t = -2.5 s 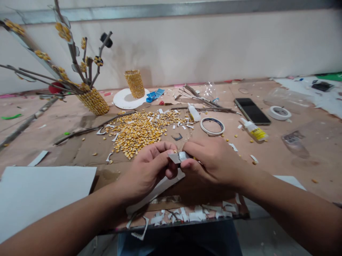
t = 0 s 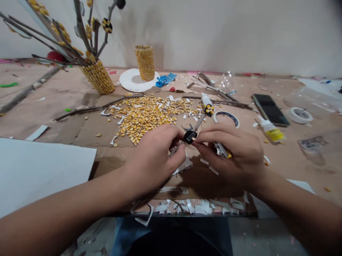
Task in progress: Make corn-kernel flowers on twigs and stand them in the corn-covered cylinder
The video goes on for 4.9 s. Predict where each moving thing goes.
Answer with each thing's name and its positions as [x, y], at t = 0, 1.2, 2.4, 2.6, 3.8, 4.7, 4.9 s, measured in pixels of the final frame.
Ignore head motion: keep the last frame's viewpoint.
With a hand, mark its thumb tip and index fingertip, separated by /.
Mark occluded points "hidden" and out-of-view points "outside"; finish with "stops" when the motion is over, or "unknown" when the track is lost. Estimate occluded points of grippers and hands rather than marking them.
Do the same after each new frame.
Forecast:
yellow and black utility knife: [223, 150] [221, 143] [222, 131] [231, 125] [226, 132] [200, 145] [199, 147]
twig with two black flower discs: [189, 138] [189, 138] [190, 144] [188, 152] [192, 154] stops
left hand: [181, 145]/[183, 148] [181, 145]/[186, 145] [181, 150]/[181, 154] [181, 156]/[180, 162] [169, 126]/[169, 130] [203, 141]/[190, 143] [202, 142]/[189, 146]
right hand: [201, 147]/[196, 145] [197, 140]/[197, 143] [199, 135]/[207, 144] [204, 128]/[214, 140] [204, 130]/[222, 143] [191, 151]/[199, 151] [190, 153]/[199, 153]

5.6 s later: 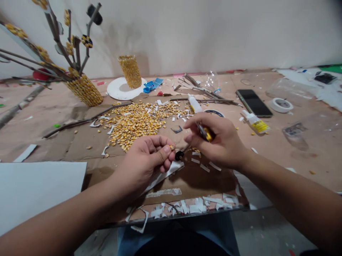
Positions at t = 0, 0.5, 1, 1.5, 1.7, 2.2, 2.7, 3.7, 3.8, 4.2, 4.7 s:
yellow and black utility knife: [206, 133] [198, 150] [192, 151] [199, 150] [208, 138] [202, 140] [192, 142] [197, 155] [201, 148] [203, 138] [200, 139]
twig with two black flower discs: [178, 156] [178, 156] [178, 156] [178, 156] [179, 155] [173, 143] [175, 146] [174, 145] [175, 146] [176, 155] [176, 157]
yellow corn kernel: [172, 148] [175, 149] hidden hidden hidden hidden [178, 145] [180, 145] [180, 145] hidden hidden
left hand: [183, 150]/[173, 151] [182, 152]/[176, 154] [182, 153]/[177, 156] [185, 146]/[179, 151] [178, 153]/[178, 151] [170, 149]/[170, 152] [171, 151]/[168, 159] [171, 151]/[173, 153] [171, 152]/[173, 154] [168, 149]/[167, 148] [150, 132]/[151, 134]
right hand: [185, 135]/[189, 134] [183, 152]/[178, 151] [184, 151]/[181, 150] [183, 149]/[176, 148] [185, 141]/[185, 141] [187, 144]/[188, 149] [196, 142]/[179, 140] [193, 145]/[177, 144] [196, 142]/[179, 138] [202, 138]/[184, 132] [204, 139]/[184, 132]

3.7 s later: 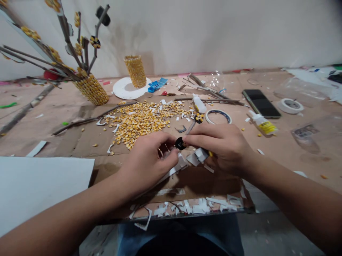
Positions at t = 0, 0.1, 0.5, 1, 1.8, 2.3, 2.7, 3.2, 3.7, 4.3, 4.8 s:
yellow and black utility knife: [201, 154] [206, 147] [209, 138] [205, 138] [197, 153] [198, 153] [195, 150] [193, 150] [194, 153] [212, 151] [207, 145]
twig with two black flower discs: [179, 144] [180, 145] [181, 155] stops
yellow corn kernel: hidden hidden hidden hidden hidden hidden [181, 142] [184, 145] [184, 150] [184, 148] [185, 151]
left hand: [175, 150]/[178, 152] [175, 151]/[177, 153] [172, 148]/[171, 147] [155, 131]/[155, 133] [173, 140]/[173, 145] [188, 147]/[182, 152] [187, 144]/[179, 149] [190, 147]/[182, 152] [190, 148]/[180, 155] [190, 149]/[181, 154] [186, 152]/[180, 159]
right hand: [198, 145]/[182, 143] [201, 141]/[184, 137] [207, 138]/[189, 131] [209, 139]/[189, 131] [197, 147]/[182, 143] [188, 149]/[183, 147] [186, 164]/[198, 154] [184, 165]/[195, 155] [187, 170]/[196, 157] [189, 153]/[190, 152] [188, 147]/[190, 155]

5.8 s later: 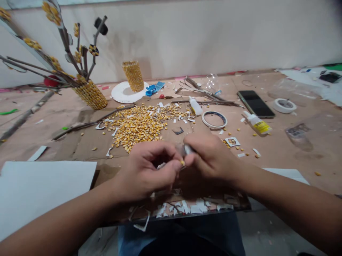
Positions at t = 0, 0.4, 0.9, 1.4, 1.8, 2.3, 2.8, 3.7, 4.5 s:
yellow and black utility knife: [188, 149] [205, 139] [200, 140] [197, 156] [198, 138] [184, 149] [185, 146] [186, 144] [188, 145]
yellow corn kernel: [182, 163] [181, 149] hidden hidden hidden hidden hidden hidden hidden
left hand: [183, 163]/[180, 170] [180, 150]/[179, 155] [182, 145]/[181, 149] [183, 145]/[181, 149] [170, 161]/[170, 163] stops
right hand: [184, 151]/[195, 154] [184, 146]/[191, 147] [183, 145]/[185, 148] [191, 148]/[176, 146] [192, 142]/[187, 146] [190, 152]/[182, 154] [187, 151]/[185, 152] [187, 150]/[183, 150] [185, 148]/[187, 149]

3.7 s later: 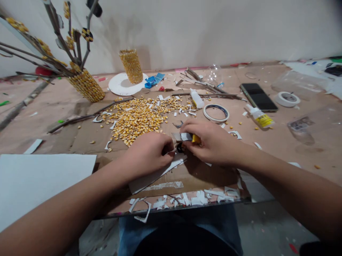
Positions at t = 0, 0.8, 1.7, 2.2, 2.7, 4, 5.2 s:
yellow and black utility knife: [188, 137] [189, 138] [187, 144] [184, 146] [198, 128] [192, 135] [195, 133]
left hand: [169, 155]/[170, 157] [169, 154]/[169, 157] [170, 153]/[167, 158] [173, 154]/[170, 157] [153, 129]/[153, 132] [155, 134]/[154, 139] [180, 131]/[175, 137]
right hand: [188, 143]/[184, 143] [186, 142]/[188, 143] [190, 146]/[186, 146] [191, 147]/[184, 145] [192, 129]/[192, 131] [189, 138]/[186, 136] [180, 139]/[189, 136]

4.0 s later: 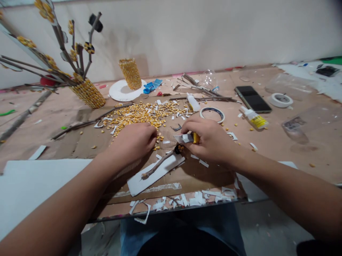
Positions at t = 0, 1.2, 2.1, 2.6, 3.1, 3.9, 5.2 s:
yellow and black utility knife: [189, 138] [190, 135] [184, 148] [208, 136] [201, 128] [190, 147] [207, 146]
twig with two black flower discs: [176, 150] [176, 150] [176, 150] [176, 150] [176, 150] hidden [167, 134]
yellow corn kernel: hidden [172, 133] [176, 145] [176, 142] hidden hidden hidden
left hand: [154, 138]/[153, 142] [176, 134]/[172, 140] [174, 148]/[176, 151] [177, 143]/[175, 150] [174, 144]/[174, 150] [177, 142]/[175, 148] [181, 142]/[171, 140]
right hand: [186, 141]/[183, 139] [176, 142]/[186, 139] [177, 163]/[186, 153] [184, 137]/[189, 134] [183, 130]/[186, 134] [190, 143]/[177, 143] [185, 141]/[181, 144]

